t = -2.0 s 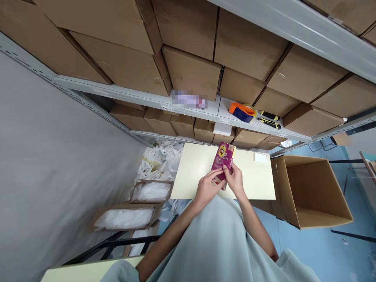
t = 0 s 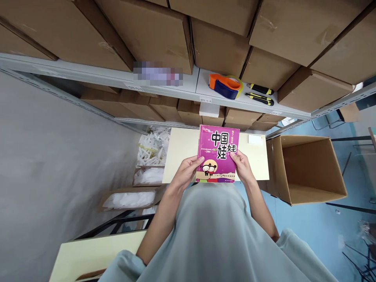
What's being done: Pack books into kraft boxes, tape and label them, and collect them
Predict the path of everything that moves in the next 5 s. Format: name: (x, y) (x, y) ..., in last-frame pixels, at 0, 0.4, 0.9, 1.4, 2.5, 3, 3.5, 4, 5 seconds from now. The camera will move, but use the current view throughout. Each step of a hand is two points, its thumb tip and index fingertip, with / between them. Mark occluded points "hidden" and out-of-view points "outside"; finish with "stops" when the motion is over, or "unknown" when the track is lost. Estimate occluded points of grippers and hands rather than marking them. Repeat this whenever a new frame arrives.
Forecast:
purple cartoon book: (217, 154) (210, 149) (220, 148) (217, 153) (211, 149) (227, 151) (211, 155) (207, 156) (180, 141)
left hand: (207, 157)/(211, 158) (208, 152)/(209, 151) (209, 152)/(202, 143) (205, 154)/(209, 153) (200, 147)/(201, 148) (237, 169)/(238, 163) (197, 152)/(198, 154) (192, 149)/(193, 147) (171, 161)/(174, 153)
right hand: (230, 152)/(224, 150) (221, 150)/(222, 143) (224, 148)/(223, 147) (225, 150)/(221, 148) (224, 146)/(219, 146) (224, 140)/(211, 149) (217, 156)/(224, 152) (212, 152)/(212, 154) (182, 154)/(185, 151)

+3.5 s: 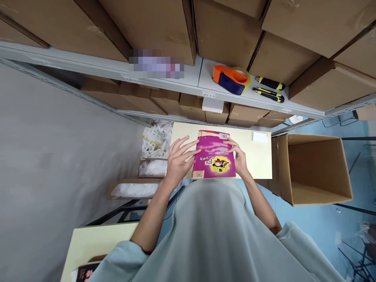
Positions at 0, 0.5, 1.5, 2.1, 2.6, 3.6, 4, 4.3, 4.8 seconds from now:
purple cartoon book: (214, 155) (209, 154) (184, 136) stops
small white foam sheet: hidden hidden hidden hidden hidden (175, 157) (153, 161) (137, 162) (189, 153)
left hand: (199, 154)/(200, 155) (194, 149)/(195, 145) (173, 157)/(176, 149) (159, 181)/(157, 173) (146, 180)/(146, 176) (178, 164)/(178, 161) (156, 164)/(158, 163) (126, 166)/(140, 162) (184, 157)/(186, 156)
right hand: (220, 159)/(228, 154) (215, 152)/(215, 153) (184, 151)/(187, 148) (155, 171)/(156, 170) (154, 167)/(157, 164) (171, 151)/(171, 148) (151, 159)/(156, 158) (126, 161)/(137, 160) (192, 159)/(193, 156)

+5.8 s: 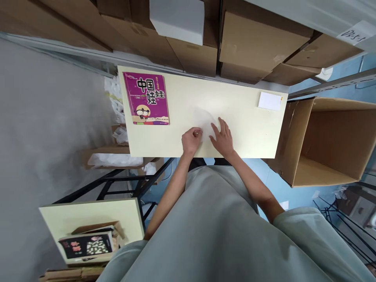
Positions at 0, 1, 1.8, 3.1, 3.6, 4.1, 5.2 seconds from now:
small white foam sheet: (206, 125) (208, 126) (193, 114) (215, 117) (201, 107) (241, 124) (213, 128)
left hand: (200, 132)/(202, 131) (184, 132)/(183, 132) (169, 111)/(165, 116) (200, 112)/(196, 114) (198, 98)/(198, 101) unknown
right hand: (212, 134)/(212, 123) (234, 127)/(231, 125) (236, 131)/(235, 130) (252, 116)/(254, 118) (214, 132)/(217, 128) (253, 131)/(255, 132) (231, 115)/(232, 110)

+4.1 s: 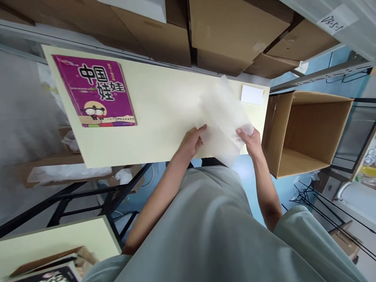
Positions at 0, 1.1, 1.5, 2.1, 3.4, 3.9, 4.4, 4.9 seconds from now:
purple cartoon book: (99, 91) (99, 91) (99, 91) (91, 94) (71, 93) stops
small white foam sheet: (224, 121) (194, 126) (189, 124) (195, 122) stops
small white foam sheet: hidden hidden hidden hidden hidden hidden (107, 138) (66, 146)
right hand: (236, 129)/(239, 130) (213, 112)/(213, 106) (201, 123)/(202, 110) (124, 120)/(122, 105) (39, 162)/(48, 159) (100, 145)/(103, 144) (111, 139)/(113, 136) (69, 145)/(77, 143)

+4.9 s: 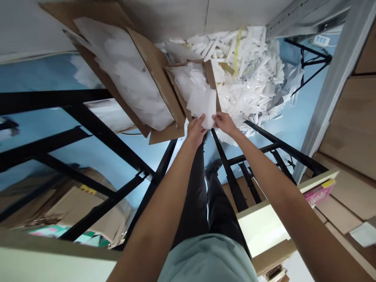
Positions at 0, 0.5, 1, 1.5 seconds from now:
small white foam sheet: (202, 106) (221, 117) (299, 160) (322, 215)
left hand: (206, 114)/(203, 114) (216, 121)/(212, 122) (285, 194)/(287, 182) (309, 217)/(295, 212)
right hand: (207, 113)/(212, 121) (236, 135)/(234, 136) (288, 201)/(285, 162) (349, 240)/(313, 215)

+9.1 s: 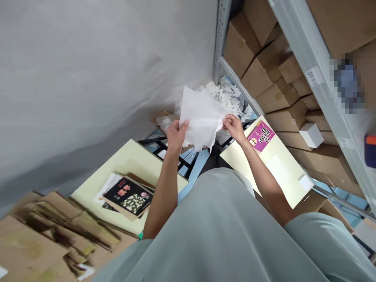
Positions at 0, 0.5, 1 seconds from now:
large white foam sheet: (201, 118) (231, 128) (266, 171)
left hand: (189, 120)/(186, 124) (221, 129)/(217, 132) (258, 160)/(255, 165)
right hand: (219, 118)/(223, 120) (243, 131)/(243, 131) (281, 175)/(274, 175)

